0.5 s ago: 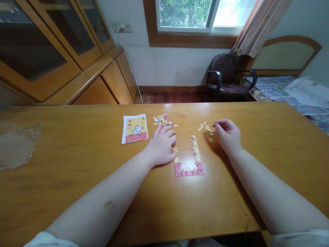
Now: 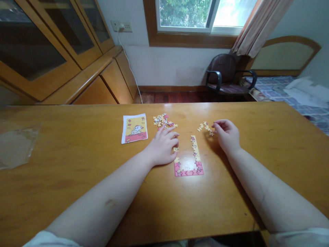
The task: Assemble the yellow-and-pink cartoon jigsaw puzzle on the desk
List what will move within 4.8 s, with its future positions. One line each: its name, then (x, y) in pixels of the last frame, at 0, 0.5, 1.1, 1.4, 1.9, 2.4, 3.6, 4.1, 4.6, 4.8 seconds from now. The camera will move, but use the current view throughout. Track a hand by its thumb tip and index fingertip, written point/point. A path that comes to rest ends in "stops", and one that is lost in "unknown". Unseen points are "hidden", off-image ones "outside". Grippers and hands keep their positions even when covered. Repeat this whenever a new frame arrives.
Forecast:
yellow puzzle piece with pink marking: (205, 123) (205, 123) (205, 123) (207, 124) (211, 126) (215, 127) (200, 132) (189, 144) (187, 147) (184, 145)
left hand: (175, 151)/(176, 149) (175, 151)/(177, 148) (170, 137)/(172, 136) (170, 138)/(173, 136) (170, 137)/(173, 135) (170, 137)/(173, 135) (172, 138)/(175, 138) (183, 146)/(184, 142) (185, 149)/(186, 148) (181, 146)/(182, 145)
right hand: (214, 124)/(215, 125) (217, 123)/(218, 123) (209, 127)/(209, 123) (209, 128)/(205, 127) (215, 128)/(211, 127) (216, 129)/(215, 128) (204, 134)/(199, 134) (191, 145)/(189, 142) (189, 148)/(191, 145) (190, 147)/(189, 141)

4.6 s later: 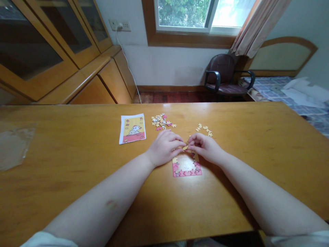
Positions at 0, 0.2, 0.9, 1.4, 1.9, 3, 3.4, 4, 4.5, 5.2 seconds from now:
yellow puzzle piece with pink marking: (185, 148) (183, 146) (173, 143) (173, 143) (173, 143) (174, 142) hidden hidden hidden (174, 142)
left hand: (184, 150)/(185, 148) (180, 147)/(180, 145) (171, 143)/(170, 143) (171, 144)/(170, 144) (171, 143)/(172, 143) (173, 142)/(174, 143) (175, 150)/(175, 151) (174, 149)/(175, 151) (176, 150)/(175, 150) (171, 141)/(174, 141)
right hand: (187, 149)/(189, 145) (189, 148)/(187, 141) (194, 139)/(192, 138) stops

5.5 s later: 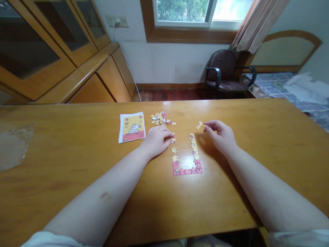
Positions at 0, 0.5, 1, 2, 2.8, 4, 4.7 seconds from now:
yellow puzzle edge piece: hidden (210, 129) (210, 129) (207, 134) (184, 150) (174, 144) (174, 145)
yellow puzzle piece: hidden (210, 132) (210, 132) (208, 139) hidden hidden (208, 139)
left hand: (171, 139)/(174, 139) (175, 150)/(175, 153) (176, 142)/(177, 145) (176, 142)/(177, 143) (183, 151)/(184, 149) (172, 146)/(170, 144) (172, 140)/(173, 135)
right hand: (206, 128)/(204, 127) (215, 126)/(214, 127) (211, 129)/(211, 130) (209, 135)/(211, 136) (187, 153)/(188, 153) (189, 147)/(186, 149) (186, 153)/(182, 150)

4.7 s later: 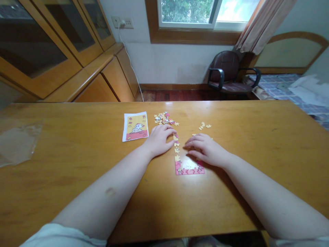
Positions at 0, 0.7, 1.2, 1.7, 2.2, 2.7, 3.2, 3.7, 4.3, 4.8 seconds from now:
left hand: (174, 140)/(176, 135) (176, 142)/(176, 137) (177, 153)/(173, 150) (175, 151)/(173, 150) (174, 149)/(172, 147) (172, 151)/(171, 149) (171, 148)/(171, 146) (174, 147)/(178, 134) (175, 147)/(180, 135) (175, 148)/(179, 131)
right hand: (189, 153)/(185, 150) (184, 163)/(179, 144) (186, 160)/(182, 146) (185, 164)/(180, 149) unknown

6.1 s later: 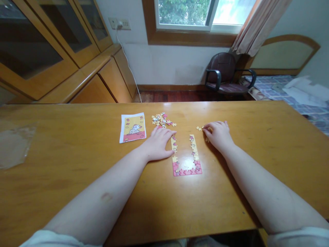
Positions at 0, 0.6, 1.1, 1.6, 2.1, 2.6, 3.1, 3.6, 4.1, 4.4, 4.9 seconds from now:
yellow puzzle piece: (204, 128) (204, 129) (204, 132) (198, 133) (185, 129) (183, 131) (181, 134) (178, 136) (177, 137) (175, 136) (176, 135)
left hand: (173, 151)/(176, 134) (173, 151)/(176, 134) (173, 151)/(176, 134) (173, 150)/(174, 136) (172, 141)/(170, 138) (171, 140)/(172, 138) (172, 140)/(173, 136) (178, 142)/(178, 135) (175, 139)/(175, 136) (174, 137)/(173, 134) (175, 141)/(173, 136)
right hand: (205, 129)/(204, 130) (207, 130)/(206, 130) (208, 135)/(205, 132) (200, 134)/(197, 135) (186, 131)/(185, 131) (202, 144)/(201, 142) (204, 145)/(200, 146) (180, 137)/(180, 140) (181, 135)/(177, 136) (179, 137)/(176, 134) (179, 137)/(177, 138)

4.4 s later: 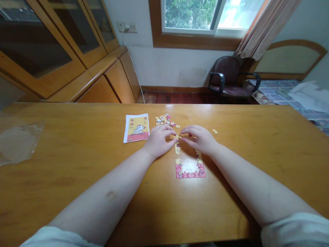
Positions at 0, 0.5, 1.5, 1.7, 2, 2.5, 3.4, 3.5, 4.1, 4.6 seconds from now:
yellow puzzle piece: (215, 131) (215, 131) (215, 131) (215, 131) (215, 131) (214, 131) (213, 130) (213, 130) (214, 135) (209, 138)
left hand: (177, 139)/(176, 136) (178, 143)/(176, 138) (179, 145)/(177, 140) (179, 145)/(177, 140) (179, 145)/(177, 140) (178, 143)/(176, 139) (179, 147)/(181, 142) stops
right hand: (183, 139)/(180, 135) (182, 139)/(180, 140) (181, 139)/(178, 140) (182, 139)/(179, 140) (182, 139)/(178, 141) (197, 127)/(194, 126) (214, 130)/(215, 128) (215, 131)/(214, 129) (217, 141)/(213, 139) (214, 144)/(211, 143)

